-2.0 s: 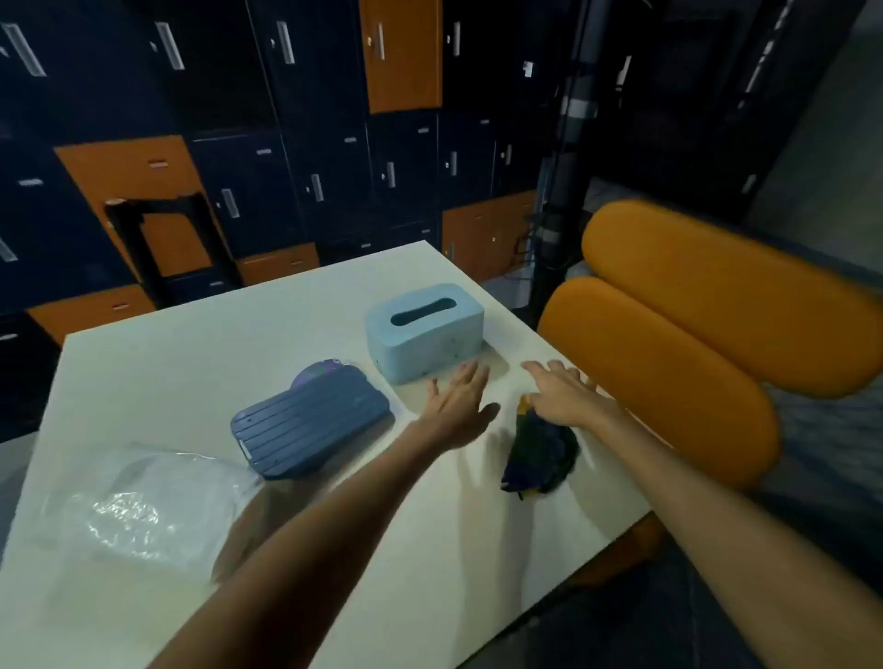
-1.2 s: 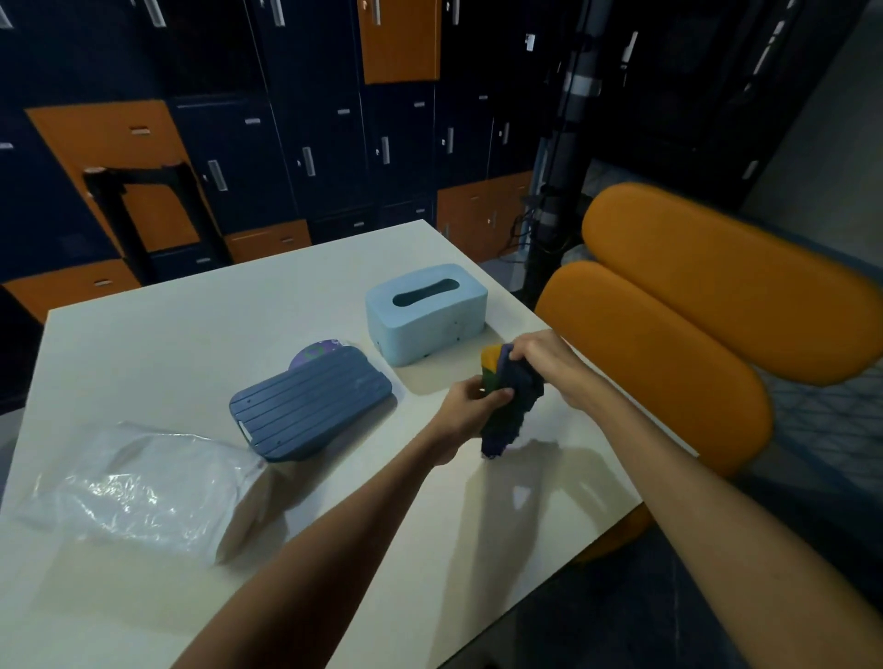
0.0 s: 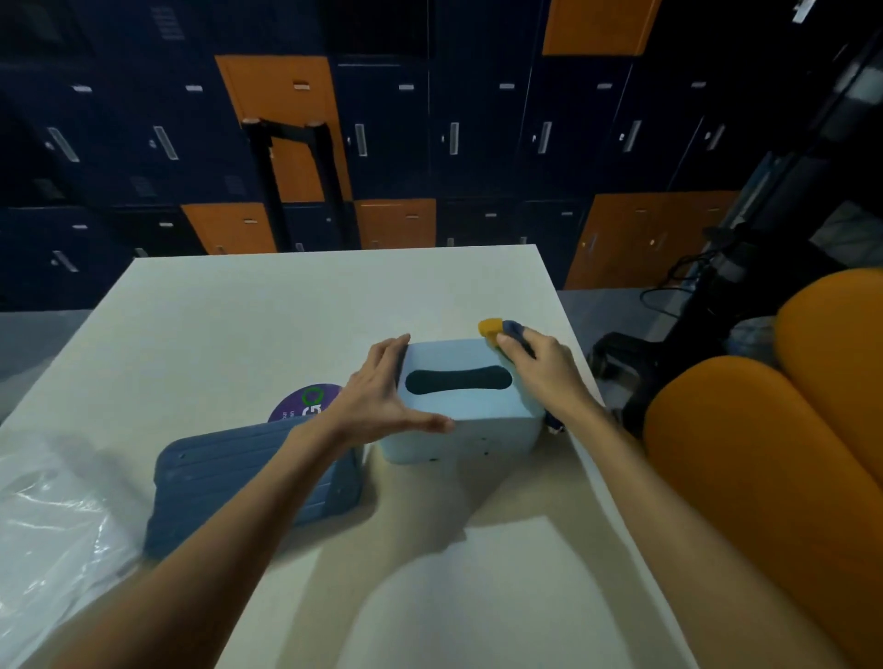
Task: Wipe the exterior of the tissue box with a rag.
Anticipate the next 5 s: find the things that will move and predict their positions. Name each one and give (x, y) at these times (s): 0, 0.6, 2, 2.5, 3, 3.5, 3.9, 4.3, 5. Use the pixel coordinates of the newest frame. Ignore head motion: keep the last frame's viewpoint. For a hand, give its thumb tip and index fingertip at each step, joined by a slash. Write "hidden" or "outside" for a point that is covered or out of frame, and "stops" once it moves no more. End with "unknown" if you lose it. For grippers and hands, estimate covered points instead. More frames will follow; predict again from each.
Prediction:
green and yellow rag: (513, 342) (501, 340) (524, 386) (500, 330) (500, 336) (460, 345) (488, 334) (476, 336) (427, 349)
left hand: (453, 421)/(409, 336) (450, 419)/(418, 343) (448, 420)/(420, 345) (447, 418)/(418, 345) (448, 420)/(418, 345) (448, 420)/(421, 347) (449, 418)/(396, 334) (448, 413)/(394, 346) (446, 424)/(411, 363)
right hand: (501, 336)/(503, 327) (497, 343)/(502, 335) (521, 403)/(517, 370) (476, 347)/(479, 327) (465, 350)/(452, 325) (417, 351)/(402, 332) (453, 328)/(442, 322) (432, 325)/(428, 330) (399, 383)/(381, 371)

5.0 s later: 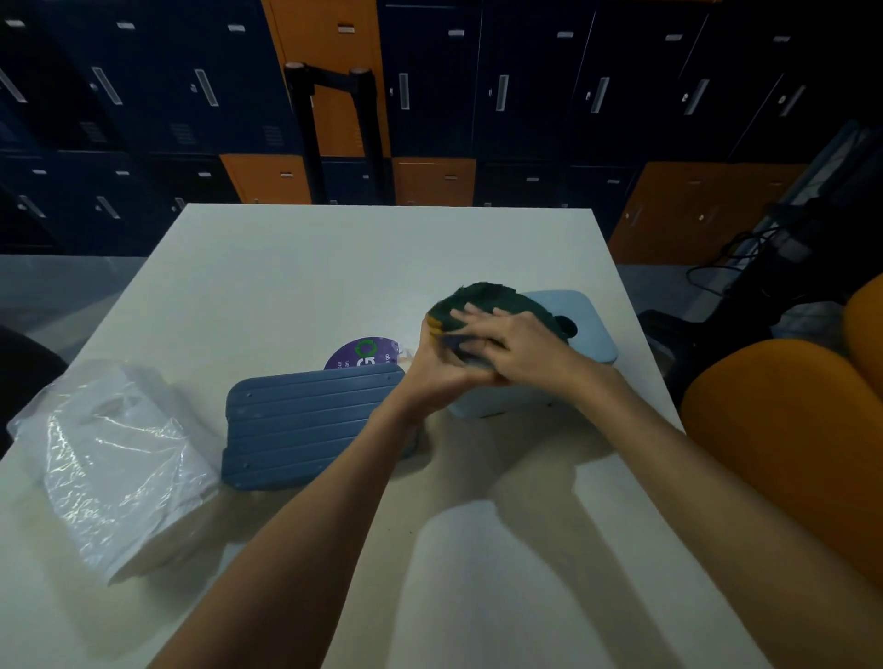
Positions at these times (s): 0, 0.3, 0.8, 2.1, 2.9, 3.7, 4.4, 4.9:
green and yellow rag: (493, 308) (528, 308) (511, 306) (554, 334) (516, 284) (565, 292) (556, 340) (647, 362)
left hand: (505, 384)/(470, 322) (511, 375)/(456, 306) (506, 375)/(463, 310) (513, 375)/(460, 308) (485, 399)/(448, 305) (485, 395)/(465, 314) (490, 396)/(464, 317) (525, 376)/(480, 255)
right hand: (463, 340)/(443, 327) (495, 315)/(471, 297) (453, 309)/(445, 293) (560, 342)/(565, 320) (526, 269)/(524, 287) (563, 303)/(570, 285) (519, 357)/(522, 344) (670, 329)/(683, 308)

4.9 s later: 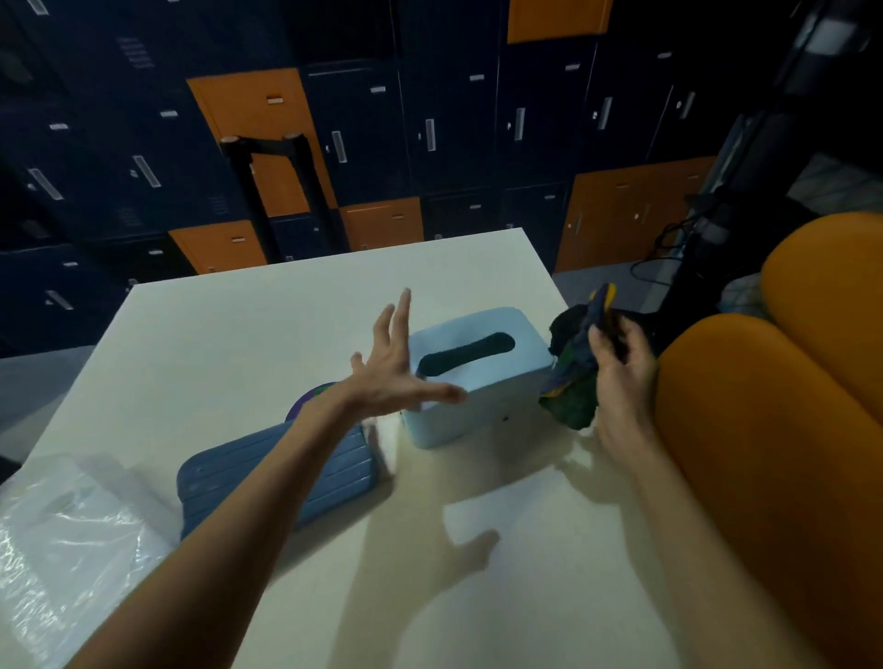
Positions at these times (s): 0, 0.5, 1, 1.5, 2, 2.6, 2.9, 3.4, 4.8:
green and yellow rag: (579, 361) (565, 371) (554, 384) (553, 400) (526, 415) (491, 426) (518, 394) (517, 391) (443, 440)
left hand: (467, 394)/(412, 290) (496, 386)/(496, 325) (494, 385)/(495, 325) (494, 386)/(493, 326) (493, 386)/(490, 325) (477, 380)/(467, 320) (479, 373)/(465, 318) (479, 375)/(469, 319) (453, 351)/(462, 319)
right hand: (591, 328)/(599, 308) (542, 399)/(583, 357) (551, 392)/(579, 350) (553, 396)/(578, 366) (531, 405)/(554, 391) (492, 413)/(517, 398) (521, 388)/(535, 374) (525, 378)/(537, 366) (446, 432)/(484, 391)

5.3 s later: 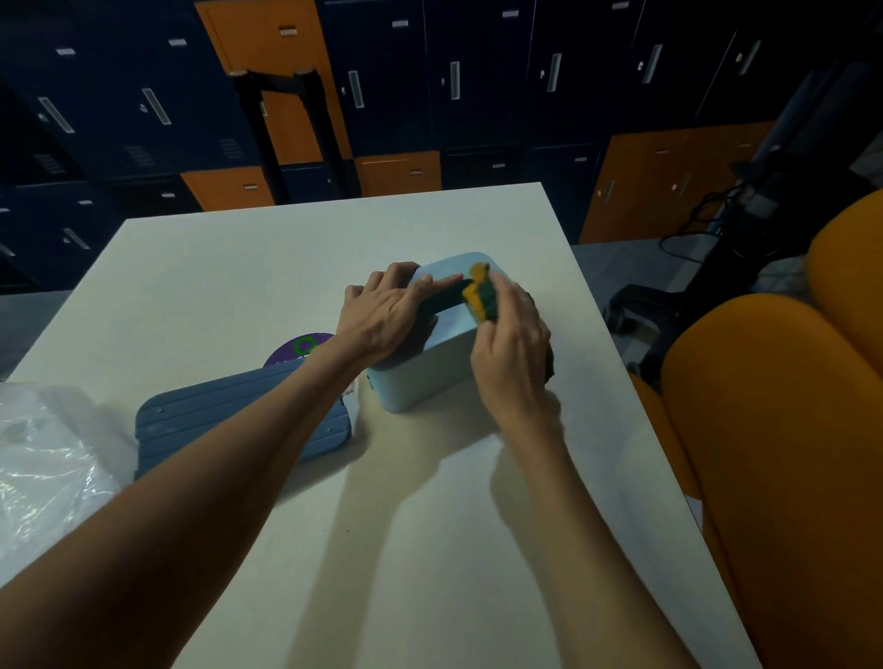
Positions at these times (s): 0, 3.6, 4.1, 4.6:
green and yellow rag: (490, 301) hidden hidden (371, 434)
left hand: (433, 287)/(451, 270) (454, 330)/(452, 269) (455, 328)/(454, 268) (451, 349)/(460, 281)

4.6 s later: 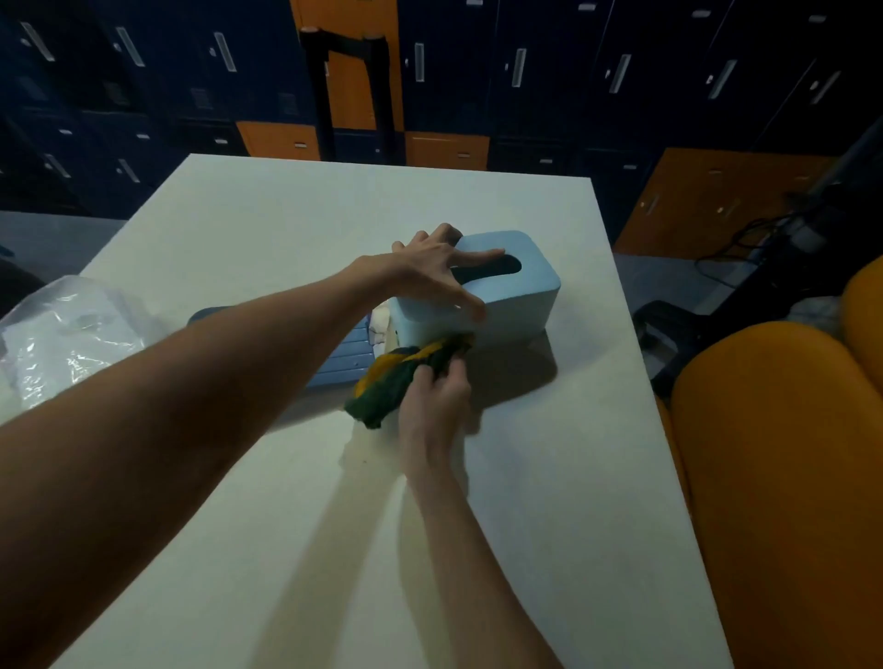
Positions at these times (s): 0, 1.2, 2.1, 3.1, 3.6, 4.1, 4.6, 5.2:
light blue tissue box: (475, 291) (460, 314) (461, 308) (462, 310) (465, 307) (465, 307) (466, 307) (458, 317)
green and yellow rag: (402, 377) (330, 369) (388, 357) (384, 376) (396, 360) (391, 363) (389, 350) (392, 388)
left hand: (487, 313)/(503, 253) (343, 345)/(339, 319) (370, 335)/(396, 313) (371, 344)/(373, 313) (382, 332)/(376, 309) (383, 343)/(377, 317) (374, 327)/(378, 302) (374, 349)/(381, 329)
right hand: (425, 369)/(418, 357) (412, 257)/(419, 267) (418, 260)/(418, 278) (413, 259)/(411, 272) (413, 256)/(413, 269) (414, 257)/(413, 275) (414, 257)/(414, 272) (408, 264)/(406, 277)

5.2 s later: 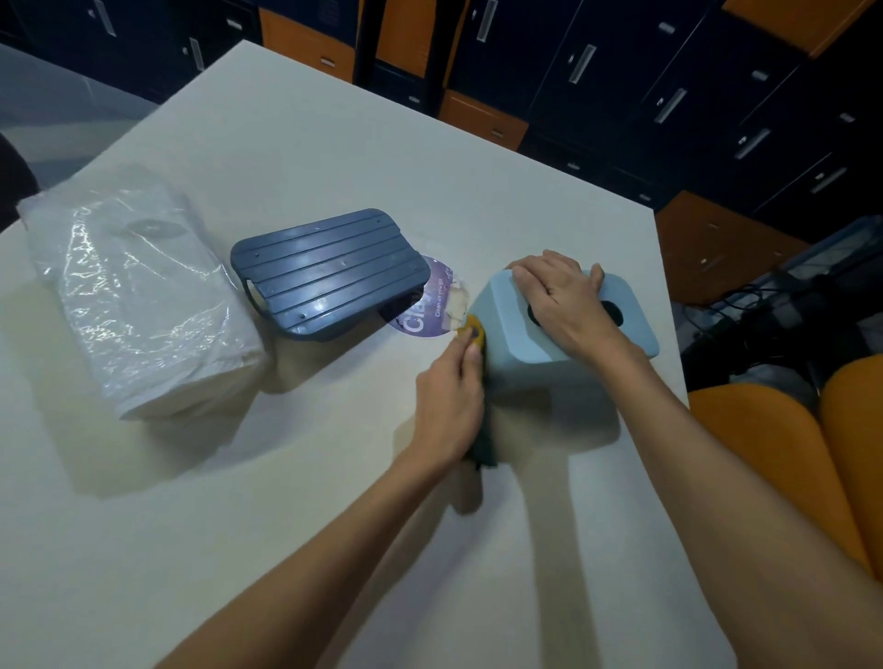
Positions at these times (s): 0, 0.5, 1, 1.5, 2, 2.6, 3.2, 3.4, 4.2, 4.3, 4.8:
light blue tissue box: (559, 330) (571, 326) (567, 328) (566, 330) (573, 332) (570, 330) (571, 343) (567, 347) (551, 351) (551, 352) (560, 349)
green and yellow rag: (479, 386) (499, 318) (494, 345) (482, 364) (498, 363) (499, 340) (466, 344) (453, 358) (424, 325) (443, 312) (503, 351)
left hand: (473, 343)/(475, 320) (501, 340)/(487, 297) (498, 357)/(475, 322) (468, 363)/(425, 322) (481, 357)/(466, 319) (513, 319)/(498, 300) (480, 300)/(497, 312) (469, 323)/(474, 338) (426, 289)/(441, 295) (447, 273)/(463, 267) (507, 306)/(512, 284)
right hand: (524, 263)/(508, 273) (525, 262)/(510, 274) (526, 264)/(510, 275) (524, 264)/(508, 274) (526, 266)/(510, 278) (522, 266)/(508, 276) (601, 280)/(633, 280) (579, 267)/(599, 250) (559, 253)/(568, 249) (559, 258)/(567, 255) (551, 260)/(564, 259)

